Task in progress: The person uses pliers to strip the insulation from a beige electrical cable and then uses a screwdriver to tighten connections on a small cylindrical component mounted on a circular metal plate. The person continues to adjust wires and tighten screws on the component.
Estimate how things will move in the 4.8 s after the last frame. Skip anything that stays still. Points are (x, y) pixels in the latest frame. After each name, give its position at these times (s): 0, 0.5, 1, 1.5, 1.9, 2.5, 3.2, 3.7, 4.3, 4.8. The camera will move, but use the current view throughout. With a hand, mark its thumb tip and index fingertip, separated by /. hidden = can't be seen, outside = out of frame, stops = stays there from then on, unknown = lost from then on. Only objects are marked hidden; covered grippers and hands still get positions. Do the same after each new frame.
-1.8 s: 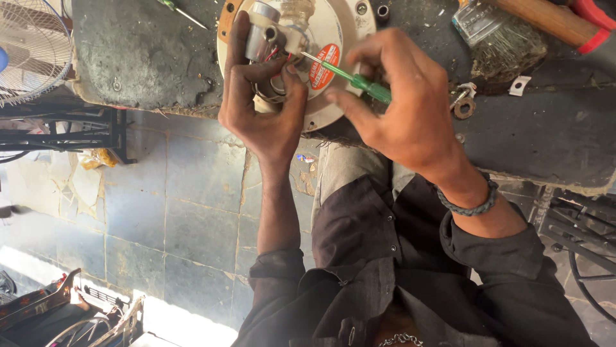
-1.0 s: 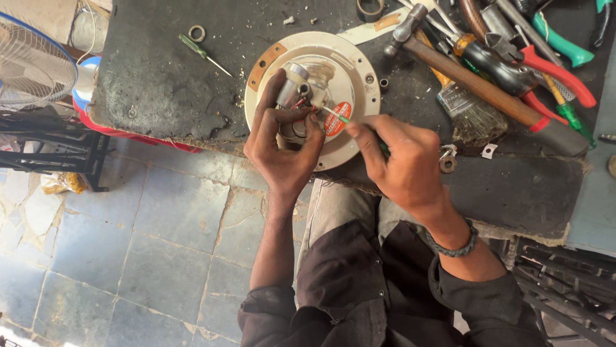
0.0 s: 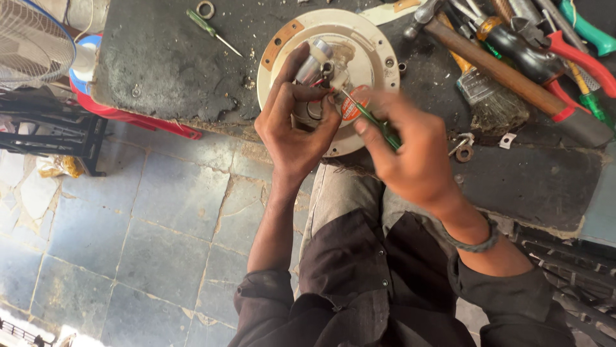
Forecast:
green-handled tester screwdriver: (372, 120) (381, 116) (393, 129) (367, 131) (358, 127) (359, 124) (380, 128) (397, 126) (396, 124) (387, 121)
round cream fan motor plate with capacitor: (328, 83) (331, 80) (333, 86) (341, 84) (337, 85) (336, 85) (334, 90) (337, 91) stops
left hand: (328, 96)/(319, 93) (314, 105)/(314, 95) (323, 125)/(323, 114) (323, 128)/(323, 120) (321, 122)/(320, 118) (333, 127)/(331, 116) (325, 111)/(318, 103) (330, 104)/(325, 95) (332, 107)/(326, 98) (329, 110)/(324, 98)
right hand: (366, 116)/(361, 94) (381, 119)/(372, 98) (384, 128)/(384, 111) (354, 130)/(355, 106) (348, 127)/(352, 117) (350, 124)/(353, 116) (365, 127)/(372, 109) (392, 130)/(391, 111) (391, 125)/(394, 115) (386, 117)/(390, 118)

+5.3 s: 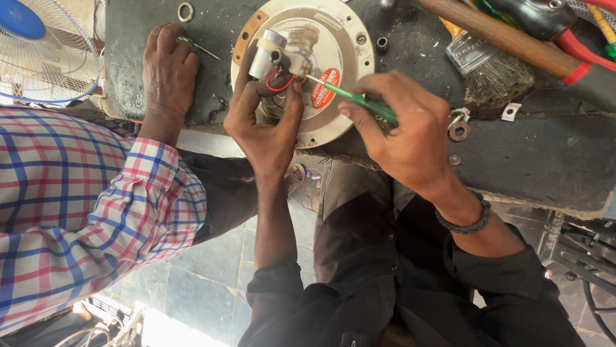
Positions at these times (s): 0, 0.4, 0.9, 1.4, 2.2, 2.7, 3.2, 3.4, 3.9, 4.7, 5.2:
green-handled tester screwdriver: (354, 98) (356, 98) (356, 96) (355, 97) (350, 99) (344, 104) (339, 97) (344, 95) (349, 99) (345, 104) (342, 100)
right hand: (345, 98)/(361, 92) (348, 99)/(364, 86) (341, 97)/(360, 88) (337, 100)/(356, 93) (334, 102)/(346, 91) (335, 101)/(343, 91) (337, 98)/(342, 94) (340, 96)/(345, 97) (345, 90)/(338, 85) (339, 103)/(328, 84) (335, 93)/(325, 83)

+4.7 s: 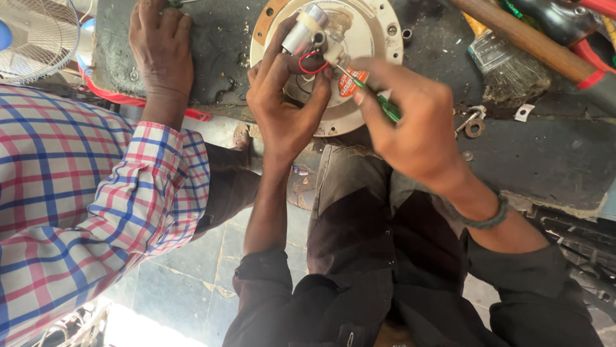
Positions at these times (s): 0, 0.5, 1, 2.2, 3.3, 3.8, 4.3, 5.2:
green-handled tester screwdriver: (371, 94) (367, 91) (394, 104) (396, 117) (394, 119) (397, 104) (383, 97) (371, 98)
left hand: (326, 76)/(315, 62) (323, 75)/(312, 61) (310, 111)/(319, 93) (310, 86)/(300, 80) (314, 88)/(308, 92) (315, 80)/(307, 80) (319, 82)/(312, 81) (320, 79)/(311, 79)
right hand: (364, 94)/(355, 74) (362, 83)/(351, 72) (392, 103)/(389, 88) (385, 112)/(388, 99) (385, 116)/(386, 103) (390, 111)/(391, 81) (371, 99)/(375, 81) (362, 93)/(374, 84)

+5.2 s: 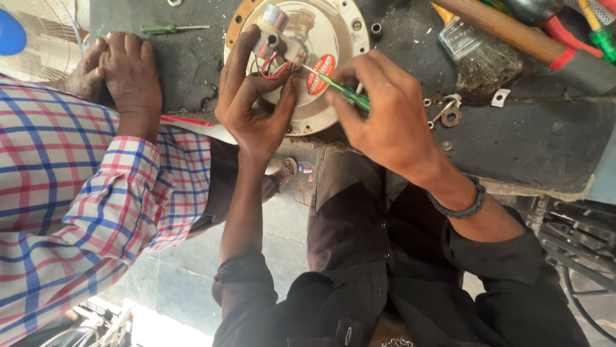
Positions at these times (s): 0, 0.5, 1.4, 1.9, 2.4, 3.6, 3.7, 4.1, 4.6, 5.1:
green-handled tester screwdriver: (339, 88) (337, 82) (335, 83) (332, 78) (326, 79) (327, 84) (331, 84) (330, 87) (448, 90) (503, 93)
round cream fan motor plate with capacitor: (296, 61) (296, 60) (296, 61) (297, 59) (296, 60) (299, 59) (299, 59) (296, 58) (300, 57) (399, 74)
left hand: (293, 72)/(282, 73) (293, 75)/(282, 74) (293, 71)/(283, 72) (295, 75)/(284, 74) (296, 76)/(281, 79) (297, 73)/(283, 63) (297, 72)/(283, 64) (295, 70)/(280, 63) (298, 70)/(283, 69) (388, 92)/(374, 92)
right hand: (329, 83)/(341, 73) (327, 83)/(339, 74) (324, 82)/(336, 72) (331, 85)/(332, 70) (331, 94)/(323, 71) (328, 94)/(318, 73) (326, 88)/(319, 71) (330, 84)/(315, 73) (444, 93)/(442, 74) (501, 96)/(501, 75)

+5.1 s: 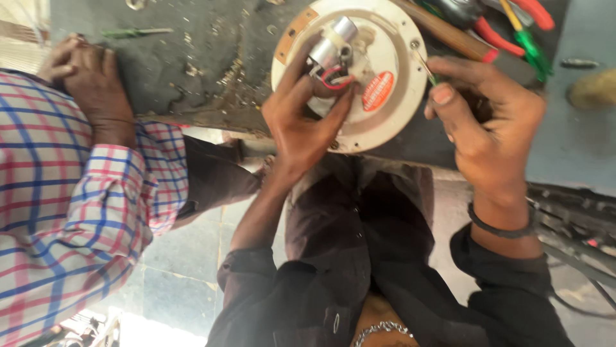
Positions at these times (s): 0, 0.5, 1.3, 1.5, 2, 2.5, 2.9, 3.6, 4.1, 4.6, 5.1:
green-handled tester screwdriver: (438, 87) (415, 111) (389, 100) (393, 102) (394, 104) (396, 104) (394, 109) (394, 112) (392, 112) (393, 113) (405, 114)
round cream fan motor plate with capacitor: (349, 73) (348, 75) (357, 77) (360, 76) (361, 77) (358, 76) (358, 75) (363, 76) (366, 78) (369, 79) (368, 74)
left hand: (341, 91)/(327, 92) (339, 88)/(326, 82) (346, 88)/(334, 78) (350, 89)/(338, 80) (352, 89)/(339, 83) (349, 91)/(335, 84) (351, 91)/(337, 79) (349, 97)/(340, 83) (349, 102)/(343, 80) (353, 104)/(347, 83) (355, 98)/(345, 80)
right hand: (435, 90)/(436, 71) (406, 112)/(400, 88) (394, 110)/(390, 90) (387, 109)/(390, 84) (392, 106)/(394, 93) (389, 106)/(388, 91) (383, 110)/(387, 88) (385, 118)/(387, 93) (393, 120)/(389, 102) (393, 122)/(392, 102) (406, 126)/(381, 99)

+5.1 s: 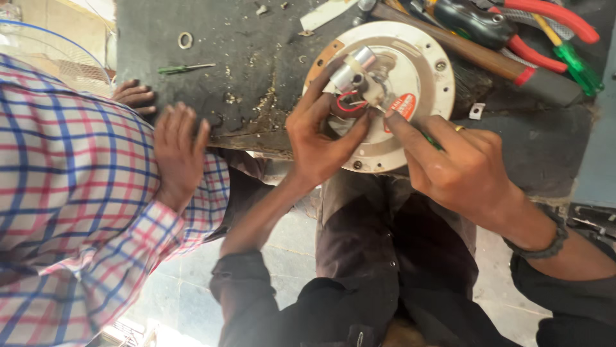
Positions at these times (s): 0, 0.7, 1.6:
green-handled tester screwdriver: (416, 132) (413, 122) (488, 104)
left hand: (367, 118)/(358, 102) (373, 115)/(360, 104) (378, 94)/(324, 41)
right hand: (417, 144)/(391, 118) (411, 124)/(405, 106) (482, 108)/(489, 92)

